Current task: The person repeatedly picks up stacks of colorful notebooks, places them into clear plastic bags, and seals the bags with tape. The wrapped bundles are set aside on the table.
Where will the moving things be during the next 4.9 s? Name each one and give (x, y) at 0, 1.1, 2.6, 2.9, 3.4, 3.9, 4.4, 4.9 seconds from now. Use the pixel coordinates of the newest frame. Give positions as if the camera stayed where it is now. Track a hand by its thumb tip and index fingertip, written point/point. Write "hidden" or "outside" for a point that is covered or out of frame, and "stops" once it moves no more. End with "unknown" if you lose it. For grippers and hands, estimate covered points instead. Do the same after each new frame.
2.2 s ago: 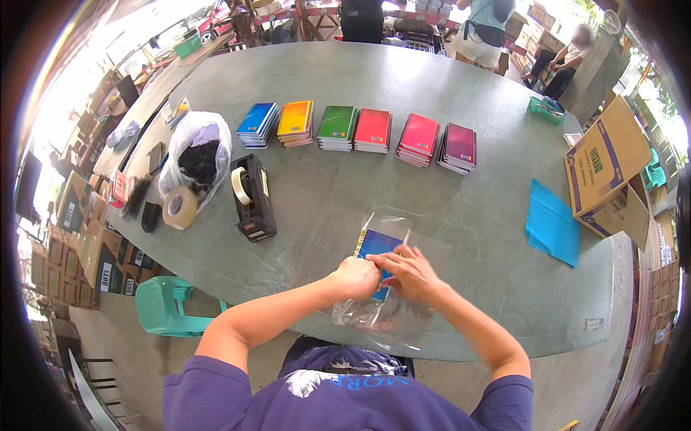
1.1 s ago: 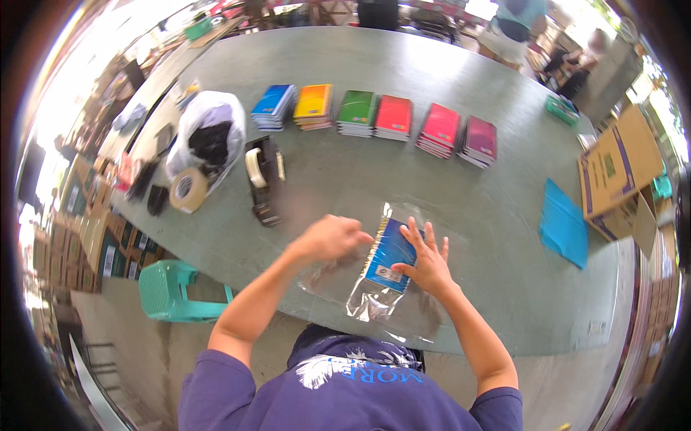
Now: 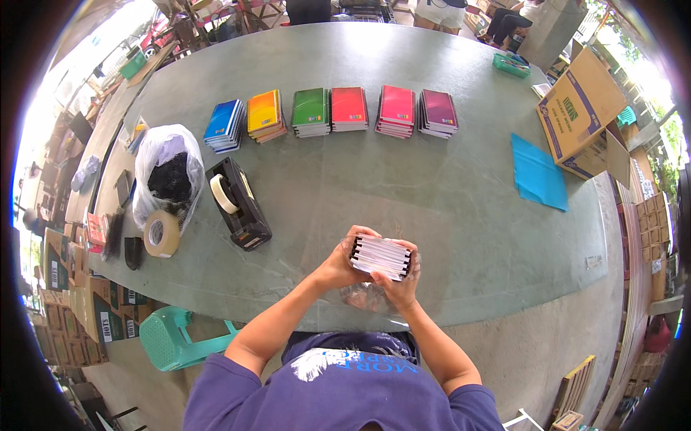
stack of spiral notebooks in clear plastic: (380, 259) (382, 256) (377, 261) (373, 259) (374, 255) (386, 258) (371, 260) (406, 241)
left hand: (380, 281)/(376, 237) (362, 276)/(374, 261) (299, 235)/(284, 217) (233, 215)/(230, 223) (343, 243)/(329, 244) (382, 272)/(367, 261) (385, 355)/(385, 343) (404, 272)/(391, 216)
right hand: (369, 270)/(394, 242) (387, 277)/(389, 267) (395, 283)/(383, 268) (392, 279)/(381, 267) (387, 279)/(381, 267) (386, 276)/(391, 269) (355, 272)/(359, 228) (408, 262)/(423, 225)

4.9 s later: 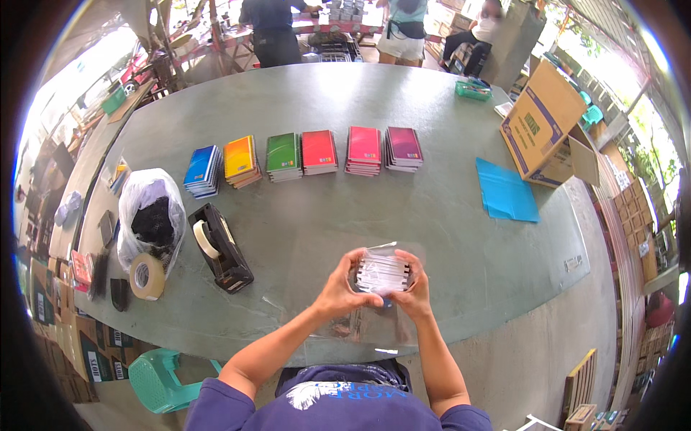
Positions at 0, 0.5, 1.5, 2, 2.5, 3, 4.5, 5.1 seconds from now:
stack of spiral notebooks in clear plastic: (381, 274) (377, 276) (365, 283) (369, 287) (361, 275) (367, 283) (359, 276) (361, 275)
left hand: (381, 302)/(365, 252) (357, 257)/(356, 238) (346, 321)/(363, 309) (356, 281)/(361, 279) (344, 310)/(361, 300) (351, 287)/(349, 286) (359, 301)/(350, 256) (356, 273)/(358, 261)
right hand: (384, 293)/(396, 258) (415, 261)/(409, 248) (374, 303)/(382, 286) (371, 298)/(362, 286) (373, 301)/(367, 285) (370, 303)/(358, 288) (366, 291)/(370, 284) (372, 278)/(373, 261)

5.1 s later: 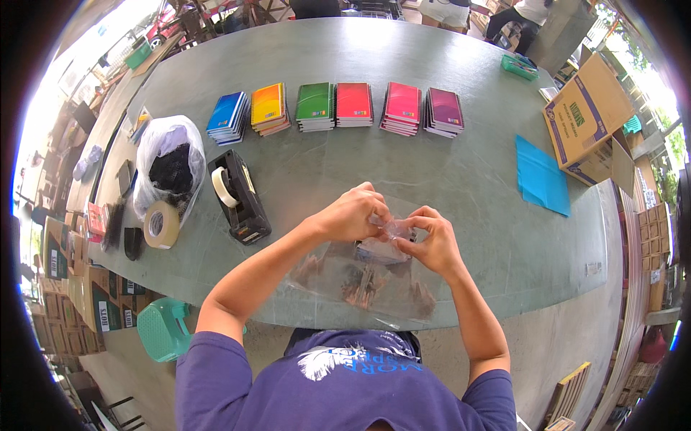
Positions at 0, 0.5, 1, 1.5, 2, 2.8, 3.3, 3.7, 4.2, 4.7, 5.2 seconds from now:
stack of spiral notebooks in clear plastic: (385, 239) (388, 247) (375, 246) (367, 250) (373, 248) (378, 240) (530, 261) (565, 243) (572, 240) stops
stack of assorted spiral notebooks: hidden hidden hidden hidden hidden hidden hidden hidden hidden (234, 115) (306, 153)
left hand: (381, 236)/(384, 223) (372, 261)/(379, 247) (364, 263)/(374, 258) (234, 201)/(237, 213) (259, 244)/(265, 253) (361, 255)/(343, 233) (495, 338)/(529, 320) (469, 327)/(488, 313) (268, 136)/(270, 118) (247, 128)/(240, 122) (276, 130)/(273, 123)
right hand: (397, 244)/(400, 226) (402, 263)/(394, 242) (389, 259)/(376, 229) (391, 252)/(375, 236) (390, 252)/(371, 237) (383, 238)/(382, 210) (531, 260)/(537, 253) (555, 259)/(565, 244) (422, 257)/(436, 236) (332, 189)/(334, 174) (302, 148)/(309, 148)

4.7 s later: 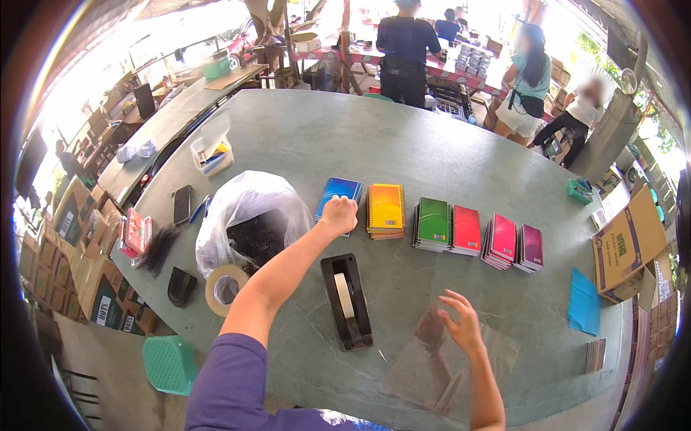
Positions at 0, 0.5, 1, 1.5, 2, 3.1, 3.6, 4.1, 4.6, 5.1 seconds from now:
stack of assorted spiral notebooks: (339, 199) (415, 270) (429, 298) (453, 291) (472, 308) (521, 327) (524, 319) (501, 312) (516, 338) (490, 372)
left hand: (350, 218)/(343, 209) (393, 240)/(390, 230) (423, 259)/(441, 259) (440, 301)/(448, 293) (461, 306)/(474, 294) (520, 298)/(531, 300) (519, 313)/(528, 300) (503, 300)/(506, 295) (537, 263)/(537, 257) (459, 376)/(495, 364)
right hand: (439, 314)/(442, 300) (416, 266)/(415, 264) (451, 292)/(428, 287) (459, 298)/(448, 293) (493, 304)/(471, 302) (536, 316)/(519, 311) (533, 314)/(520, 310) (530, 298)/(504, 297) (535, 329)/(518, 327) (503, 360)/(485, 358)

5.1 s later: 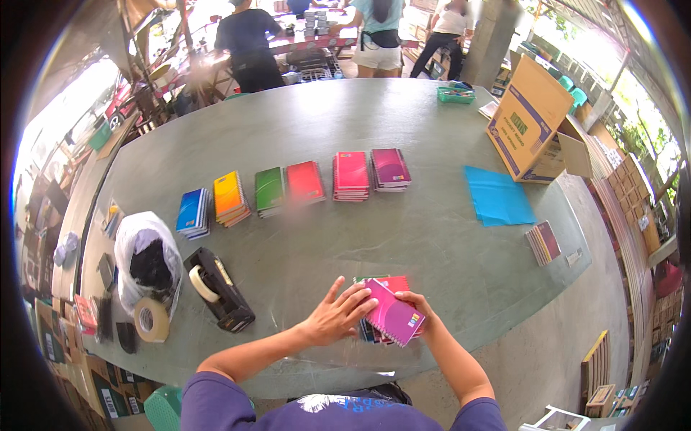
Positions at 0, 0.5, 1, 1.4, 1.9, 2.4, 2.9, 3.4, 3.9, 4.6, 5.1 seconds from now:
stack of assorted spiral notebooks: (389, 310) (341, 307) (340, 321) (349, 326) (362, 333) (365, 311) (357, 308) stops
clear plastic wrapping sheet: (340, 339) (340, 339) (340, 339) (340, 339) (340, 339) (340, 339) (340, 339) (340, 339) (340, 339) (361, 311) (353, 312)
left hand: (355, 324)/(379, 301) (338, 343)/(329, 293) (344, 343)/(326, 295) (349, 340)/(339, 304) (353, 344)/(349, 312) (359, 342)/(349, 302) (363, 331)/(341, 307) (360, 321)/(336, 309) (408, 357)/(398, 356) (393, 367)/(393, 362) (349, 279)/(343, 270)
right hand: (401, 292)/(381, 297) (334, 338)/(365, 287) (331, 353)/(362, 296) (337, 347)/(367, 309) (351, 344)/(373, 319) (360, 325)/(377, 305) (362, 301)/(376, 314) (360, 301)/(376, 314) (430, 280)/(420, 306) (420, 328)/(404, 347) (348, 321)/(356, 324)

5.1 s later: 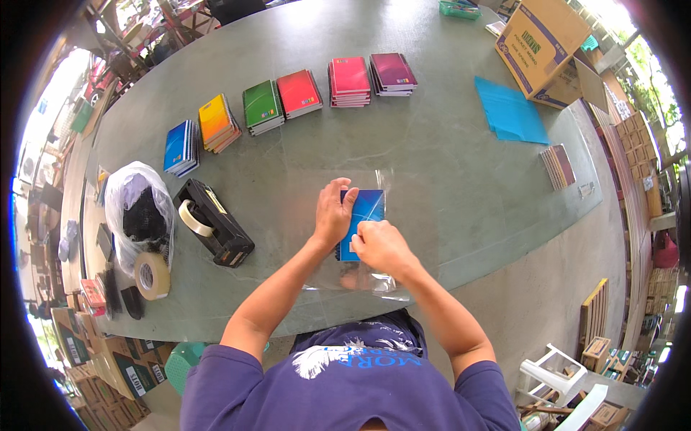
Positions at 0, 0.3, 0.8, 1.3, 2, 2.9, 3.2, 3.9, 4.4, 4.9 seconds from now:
clear plastic wrapping sheet: (362, 228) (361, 230) (347, 229) (345, 226) (347, 228) (358, 227) (362, 228) (363, 228) (355, 228) (361, 237)
left hand: (355, 189)/(347, 181) (377, 196)/(368, 177) (381, 171)/(391, 167) (325, 187)/(320, 182) (322, 228)/(314, 233) (366, 247)/(352, 242) (295, 240)/(290, 244) (247, 261)/(243, 268) (362, 217)/(336, 208) (361, 255)/(344, 208)
right hand: (357, 238)/(366, 241) (352, 243)/(361, 242) (358, 244)/(360, 226) (354, 246)/(355, 207) (354, 248)/(356, 205) (377, 217)/(364, 200) (377, 234)/(374, 226) (364, 238)/(365, 190) (365, 234)/(388, 185) (362, 261)/(374, 205)

